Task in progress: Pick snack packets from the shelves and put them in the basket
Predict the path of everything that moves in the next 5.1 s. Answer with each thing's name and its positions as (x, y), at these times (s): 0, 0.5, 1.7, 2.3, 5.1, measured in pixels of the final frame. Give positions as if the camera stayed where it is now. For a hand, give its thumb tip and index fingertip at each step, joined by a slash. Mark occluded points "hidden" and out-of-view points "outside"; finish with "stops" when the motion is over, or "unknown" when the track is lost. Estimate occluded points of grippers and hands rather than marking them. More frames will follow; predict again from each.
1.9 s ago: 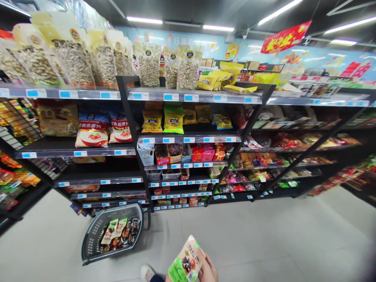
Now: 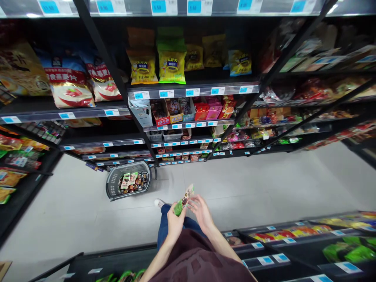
green and cream snack packet: (184, 201) (192, 204) (177, 184) (159, 173) hidden
left hand: (186, 207)/(185, 205) (185, 209)/(190, 208) (170, 189)/(171, 190) (153, 175)/(155, 176) unknown
right hand: (198, 195)/(195, 196) (198, 194)/(189, 195) (181, 183)/(182, 182) (165, 163)/(167, 164) unknown

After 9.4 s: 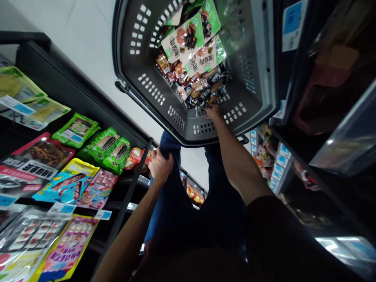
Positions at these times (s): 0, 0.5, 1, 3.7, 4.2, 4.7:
small black snack packet with clear window: (209, 103) (203, 111) (197, 120) hidden hidden outside

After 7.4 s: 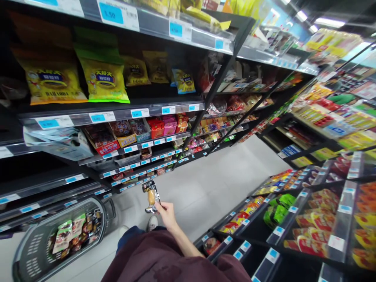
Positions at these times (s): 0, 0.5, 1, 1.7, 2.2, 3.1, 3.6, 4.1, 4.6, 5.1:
small black snack packet with clear window: (151, 196) (155, 198) (152, 203) (140, 214) (140, 213) (139, 219) (138, 218) (135, 214) (133, 212) (135, 211)
right hand: (156, 203)/(153, 212) (160, 205)/(156, 214) (158, 215)/(154, 220) (147, 223)/(145, 222) (142, 219)/(141, 212) (142, 213)/(139, 218) (141, 214)/(138, 217) (135, 221)/(135, 213) (134, 219)/(131, 214) (137, 214)/(136, 208)

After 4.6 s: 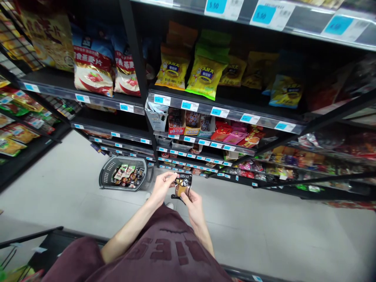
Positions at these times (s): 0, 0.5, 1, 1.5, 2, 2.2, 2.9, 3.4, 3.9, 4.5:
small black snack packet with clear window: (182, 186) (184, 187) (192, 188) (192, 189) (191, 188) (190, 188) (185, 187) (186, 189) (185, 192) (186, 193)
left hand: (178, 174)/(178, 178) (175, 175)/(176, 177) (186, 192)/(186, 191) (186, 194)/(185, 192) (185, 191)/(183, 190) (185, 191)/(183, 190) (184, 194)/(184, 187) (183, 194)/(180, 193) (181, 191)/(175, 199) (183, 196)/(176, 200)
right hand: (181, 192)/(179, 187) (184, 190)/(183, 185) (194, 189)/(194, 189) (194, 190)/(194, 194) (193, 190)/(192, 191) (193, 190)/(192, 191) (188, 194)/(185, 192) (188, 194)/(196, 184) (188, 195)/(195, 187) (190, 196)/(195, 190)

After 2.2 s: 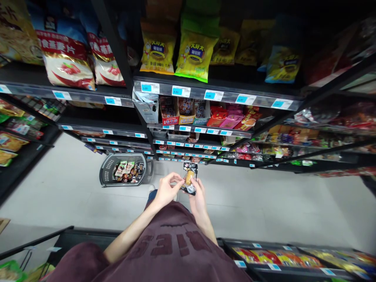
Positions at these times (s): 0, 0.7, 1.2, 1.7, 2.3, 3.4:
left hand: (184, 181)/(182, 180) (183, 184)/(182, 178) (182, 185)/(179, 184) (180, 182)/(175, 191) (182, 187)/(176, 191) (183, 186)/(180, 188)
right hand: (192, 179)/(192, 180) (187, 184)/(185, 182) stops

